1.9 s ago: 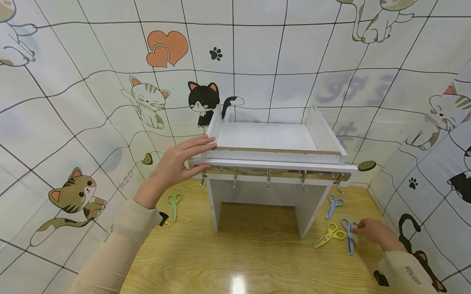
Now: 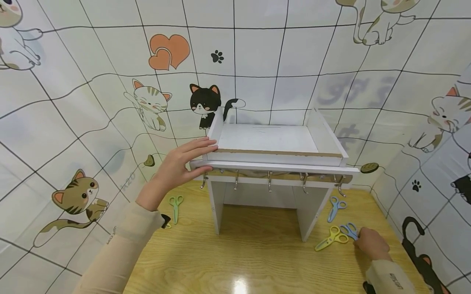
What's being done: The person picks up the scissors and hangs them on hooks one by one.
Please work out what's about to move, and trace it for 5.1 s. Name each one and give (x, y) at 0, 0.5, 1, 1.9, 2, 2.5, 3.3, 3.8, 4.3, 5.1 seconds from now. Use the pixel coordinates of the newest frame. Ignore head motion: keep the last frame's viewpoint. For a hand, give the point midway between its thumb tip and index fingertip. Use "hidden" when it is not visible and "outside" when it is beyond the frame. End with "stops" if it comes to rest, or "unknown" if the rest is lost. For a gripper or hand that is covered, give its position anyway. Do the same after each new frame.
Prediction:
blue scissors: (354, 235) (356, 235) (367, 225) (379, 200) (379, 197) (386, 187) (383, 186) (375, 194) (359, 202) (348, 210)
right hand: (361, 244) (364, 243) (374, 231) (385, 205) (386, 203) (394, 194) (390, 191) (382, 199) (367, 205) (355, 212)

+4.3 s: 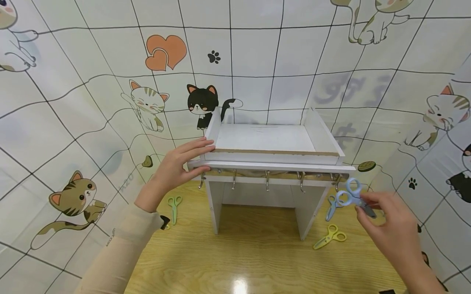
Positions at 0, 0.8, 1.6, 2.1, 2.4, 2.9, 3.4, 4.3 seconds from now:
blue scissors: (355, 200) (345, 208) (333, 204) (338, 204) (328, 200) stops
right hand: (364, 203) (352, 210) (348, 211) (347, 213) (345, 217) (338, 225) (336, 227) (331, 237)

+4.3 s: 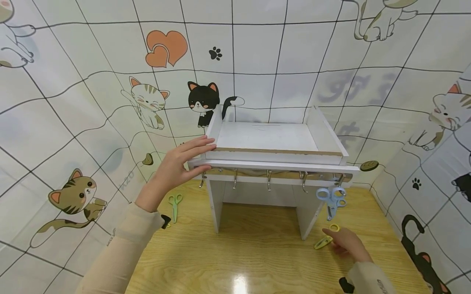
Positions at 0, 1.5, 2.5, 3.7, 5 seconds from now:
yellow scissors: (329, 237) (339, 234) (368, 202) (367, 185) (312, 208)
right hand: (332, 237) (347, 248) (377, 215) (374, 202) (322, 218)

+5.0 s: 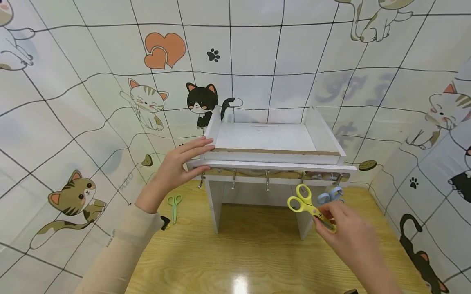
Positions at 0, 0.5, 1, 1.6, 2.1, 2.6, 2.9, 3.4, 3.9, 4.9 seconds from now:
yellow scissors: (310, 207) (309, 209) (295, 198) stops
right hand: (320, 218) (318, 218) (320, 218) (350, 207) (369, 196) (354, 192) (349, 193) (344, 207) (335, 212) (344, 222)

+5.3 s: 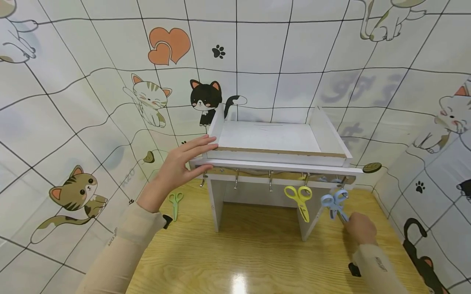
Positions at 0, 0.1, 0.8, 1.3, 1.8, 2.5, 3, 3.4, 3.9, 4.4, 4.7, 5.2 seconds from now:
blue scissors: (341, 212) (343, 210) (362, 197) (366, 176) (369, 159) (372, 145) (362, 150) (345, 162) (306, 181) (280, 198) (276, 201) (276, 203)
right hand: (352, 226) (355, 226) (371, 207) (377, 192) (381, 178) (385, 168) (375, 174) (358, 185) (322, 202) (297, 212) stops

